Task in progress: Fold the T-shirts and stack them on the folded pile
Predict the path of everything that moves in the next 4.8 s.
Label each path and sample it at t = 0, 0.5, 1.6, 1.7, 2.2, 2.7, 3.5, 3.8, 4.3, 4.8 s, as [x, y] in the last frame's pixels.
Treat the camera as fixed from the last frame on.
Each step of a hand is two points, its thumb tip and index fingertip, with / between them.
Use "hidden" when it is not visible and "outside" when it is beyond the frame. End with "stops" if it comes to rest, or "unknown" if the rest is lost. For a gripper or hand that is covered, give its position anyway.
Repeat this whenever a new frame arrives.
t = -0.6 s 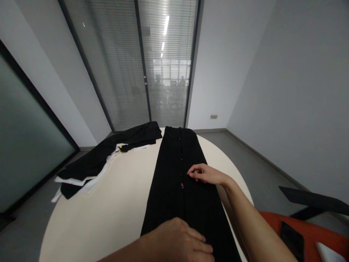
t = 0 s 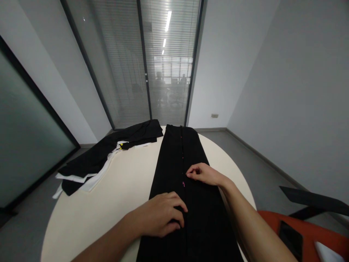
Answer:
black shirt: [184, 186] [183, 186] [184, 185] [184, 185] [183, 185] [183, 185] [183, 175] [183, 173] [183, 169] [183, 165]
left hand: [179, 229]/[184, 229] [184, 235]/[192, 227] [182, 227]/[188, 232] [184, 226]/[189, 229] outside/[194, 244] [190, 257]/[194, 249] [179, 212]/[183, 210] [184, 205]/[180, 198] [164, 170]/[171, 175] [167, 176]/[168, 172]
right hand: [187, 175]/[187, 177] [187, 188]/[184, 186] [179, 177]/[184, 181] [180, 176]/[184, 180] [181, 180]/[184, 180] [183, 182]/[185, 178] [193, 224]/[189, 206] [183, 216]/[186, 204] [181, 187]/[181, 184] [187, 166]/[187, 167]

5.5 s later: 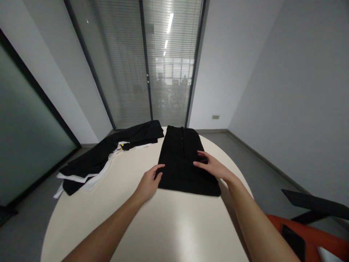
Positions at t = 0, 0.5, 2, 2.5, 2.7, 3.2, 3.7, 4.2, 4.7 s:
black shirt: [184, 164] [184, 164] [178, 191] [178, 192] [179, 187] [179, 177] [178, 173] [177, 198] [177, 201]
left hand: [163, 173]/[165, 166] [162, 172]/[163, 162] [157, 182]/[160, 172] [158, 187]/[160, 183] [159, 173]/[161, 171] [162, 159]/[162, 150] [160, 164]/[161, 152] [159, 170]/[157, 172] [161, 182]/[158, 180]
right hand: [195, 163]/[197, 152] [199, 158]/[200, 149] [183, 192]/[183, 190] [189, 190]/[188, 184] [189, 176]/[186, 171] [189, 163]/[186, 156] [175, 207]/[166, 200] outside/[164, 261] [188, 185]/[188, 179]

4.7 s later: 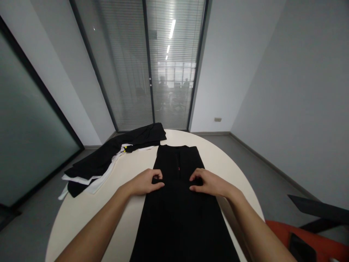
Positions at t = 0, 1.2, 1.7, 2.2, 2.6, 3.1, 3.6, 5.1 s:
black shirt: [181, 205] [181, 203] [180, 202] [180, 197] [180, 197] [180, 197] [182, 179] [180, 178]
left hand: [164, 185]/[160, 183] [158, 168]/[157, 161] [156, 167]/[157, 164] [163, 166]/[156, 154] [162, 165]/[156, 155] [162, 164]/[160, 156] [164, 144]/[162, 139] [156, 158]/[152, 152]
right hand: [192, 189]/[191, 182] [200, 168]/[202, 167] [200, 166]/[200, 163] [199, 164]/[198, 156] [196, 164]/[196, 163] [196, 161]/[195, 153] [197, 142]/[199, 136] [201, 154]/[205, 149]

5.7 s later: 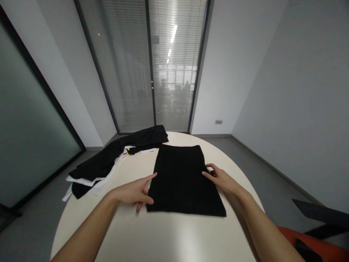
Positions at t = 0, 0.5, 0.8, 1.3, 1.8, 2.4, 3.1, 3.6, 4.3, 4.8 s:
black shirt: [183, 180] [182, 180] [182, 180] [182, 179] [181, 183] [181, 196] [182, 197] [181, 198] [182, 176] [183, 178]
left hand: [154, 202]/[155, 175] [154, 209]/[163, 186] [158, 193]/[162, 182] [158, 217]/[170, 186] [156, 216]/[160, 215] [162, 183]/[163, 171] [160, 160]/[157, 161] [162, 158]/[159, 158] [161, 139]/[153, 133] [159, 149]/[156, 145]
right hand: [203, 172]/[204, 168] [200, 176]/[199, 164] [177, 214]/[169, 196] [181, 211]/[173, 199] [183, 214]/[175, 212] [179, 199]/[175, 178] [197, 157]/[199, 160] [195, 157]/[197, 157] [201, 138]/[206, 137] [213, 150]/[207, 148]

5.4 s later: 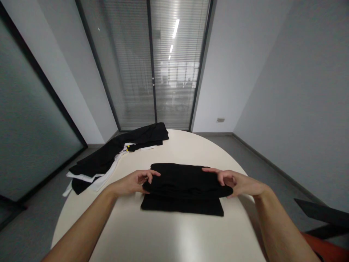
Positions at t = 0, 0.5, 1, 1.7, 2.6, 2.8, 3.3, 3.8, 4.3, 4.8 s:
left hand: [150, 193]/[147, 184] [148, 187]/[152, 181] [155, 171]/[156, 163] [155, 170]/[154, 166] [154, 169]/[155, 166] [154, 169]/[155, 165] [153, 170]/[155, 166] [147, 160]/[151, 158] [170, 199]/[175, 179] [168, 200]/[174, 178]
right hand: [227, 198]/[226, 187] [222, 179]/[218, 179] [207, 173]/[203, 168] [205, 174]/[201, 163] [204, 173]/[199, 168] [206, 170]/[200, 166] [206, 169]/[200, 161] [209, 165]/[204, 167] [186, 199]/[179, 176] [183, 221]/[171, 182]

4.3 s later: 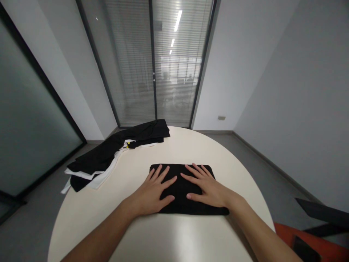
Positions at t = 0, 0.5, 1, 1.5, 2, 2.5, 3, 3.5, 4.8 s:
left hand: [172, 198]/[177, 177] [170, 200]/[176, 177] [168, 209]/[176, 180] [161, 180]/[169, 176] [166, 188]/[170, 189] [164, 186]/[164, 188] [163, 190]/[165, 193] [161, 190]/[165, 187] [148, 194]/[151, 193]
right hand: [189, 199]/[181, 175] [186, 221]/[173, 181] [186, 214]/[177, 180] [193, 177]/[188, 174] [199, 175]/[188, 173] [193, 179]/[185, 174] [185, 183]/[182, 181] [187, 189]/[179, 188] [193, 202]/[191, 197]

